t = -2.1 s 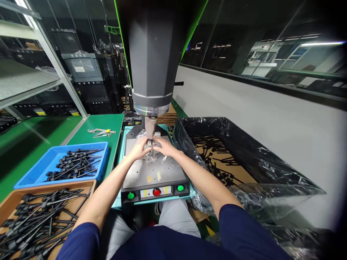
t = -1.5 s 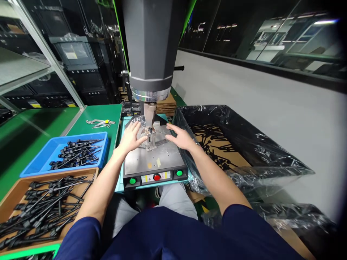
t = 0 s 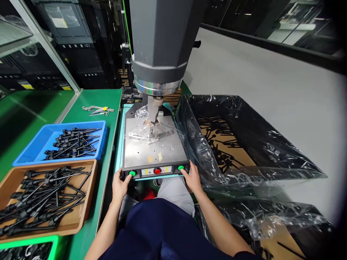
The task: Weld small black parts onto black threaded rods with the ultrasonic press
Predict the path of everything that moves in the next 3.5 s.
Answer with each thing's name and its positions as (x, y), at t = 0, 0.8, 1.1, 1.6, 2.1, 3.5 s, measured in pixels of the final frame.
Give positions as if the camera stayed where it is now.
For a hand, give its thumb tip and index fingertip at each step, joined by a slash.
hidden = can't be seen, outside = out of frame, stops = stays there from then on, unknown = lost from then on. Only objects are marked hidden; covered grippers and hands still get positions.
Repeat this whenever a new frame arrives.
black threaded rod with cap: (153, 123) (153, 123) (153, 123) (153, 123) (153, 123) (154, 162)
left hand: (130, 174)/(123, 167) (127, 171)/(121, 164) (126, 170)/(120, 163) (126, 147)/(120, 143) (130, 130)/(128, 132) (127, 130)/(124, 131)
right hand: (182, 168)/(188, 160) (183, 169)/(188, 161) (183, 169)/(188, 161) (183, 162)/(183, 156) (152, 146)/(152, 146) (150, 169)/(151, 160)

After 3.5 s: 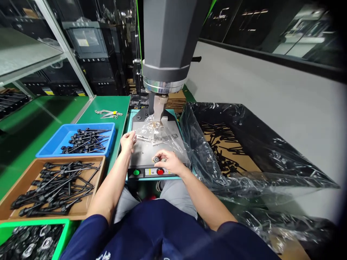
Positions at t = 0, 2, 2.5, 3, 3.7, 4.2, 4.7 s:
small black plastic part: hidden hidden (71, 203) (153, 164) (140, 167) (143, 170) (145, 170)
black threaded rod: hidden hidden hidden (228, 195) (157, 164) (152, 174) (151, 175)
left hand: (134, 131)/(131, 133) (49, 255)/outside (67, 213)/(64, 212) (152, 168)/(150, 163) (142, 169)/(138, 166) (145, 175)/(142, 171) (145, 173)/(145, 171)

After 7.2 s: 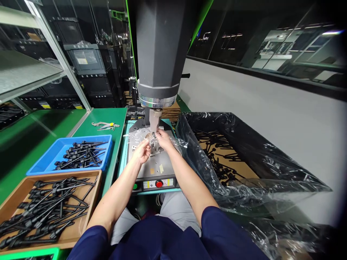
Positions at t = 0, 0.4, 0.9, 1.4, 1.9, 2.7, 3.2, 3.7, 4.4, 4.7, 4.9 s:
left hand: (149, 139)/(147, 140) (150, 140)/(147, 140) (152, 144)/(149, 145) (153, 145)/(150, 147) (153, 148)/(151, 150) (133, 185)/(126, 176) (133, 185)/(125, 176) (130, 177)/(122, 170) (139, 140)/(131, 137) (140, 140)/(136, 142) (138, 137)/(134, 141)
right hand: (155, 133)/(153, 132) (152, 134)/(154, 133) (164, 135)/(163, 134) (169, 139)/(169, 135) (165, 156)/(162, 153) (184, 183)/(189, 172) (184, 182)/(190, 172) (184, 181)/(190, 172) (157, 170)/(156, 165) (159, 158)/(157, 150) (161, 145)/(162, 136)

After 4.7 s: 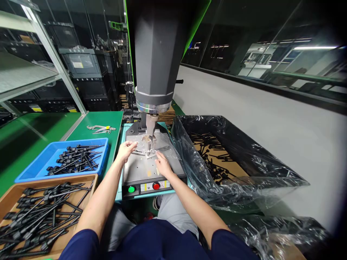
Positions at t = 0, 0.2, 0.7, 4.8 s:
left hand: (138, 142)/(133, 145) (135, 140)/(131, 144) (135, 137)/(133, 139) (129, 195)/(128, 193)
right hand: (156, 160)/(154, 152) (158, 147)/(158, 138) (152, 136)/(150, 134) unknown

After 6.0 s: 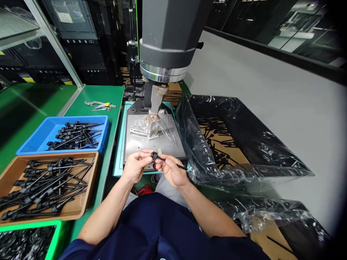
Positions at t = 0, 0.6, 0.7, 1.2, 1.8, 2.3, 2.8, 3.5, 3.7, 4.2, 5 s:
small black plastic part: (153, 155) (157, 155) (157, 154) (156, 152) (157, 149) (158, 128) (155, 117) stops
black threaded rod: (168, 162) (170, 163) (170, 163) (159, 157) (158, 152) (158, 131) (155, 121) stops
left hand: (152, 159)/(149, 156) (155, 159)/(153, 157) (155, 157)/(153, 155) (156, 156)/(154, 148) (154, 155)/(155, 149) (144, 129)/(144, 130) (146, 121)/(143, 121) (149, 125)/(146, 125) (151, 127)/(148, 128) (153, 126)/(151, 128) (135, 153)/(132, 150)
right hand: (166, 160)/(161, 157) (167, 164)/(162, 158) (166, 165)/(162, 156) (162, 156)/(159, 149) (158, 149)/(156, 146) (156, 131)/(156, 126) (152, 119)/(153, 115) (160, 116)/(159, 113) (167, 117)/(164, 115) (165, 133)/(165, 129) (179, 156)/(180, 151)

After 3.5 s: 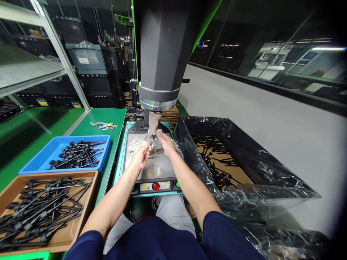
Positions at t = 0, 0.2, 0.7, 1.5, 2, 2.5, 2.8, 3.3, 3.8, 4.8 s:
left hand: (149, 144)/(146, 144) (150, 146)/(147, 146) (152, 145)/(151, 147) (135, 171)/(131, 169) (137, 148)/(132, 145) (141, 144)/(137, 147) (135, 149)/(133, 149) (131, 186)/(124, 178) (130, 187)/(123, 178) (139, 146)/(142, 149)
right hand: (159, 136)/(157, 132) (165, 136)/(163, 135) (164, 151)/(164, 147) (179, 175)/(180, 170) (171, 154)/(171, 148) (173, 156)/(171, 149) (176, 167)/(181, 155) (181, 183)/(187, 174) (182, 183)/(188, 175) (157, 166)/(154, 161)

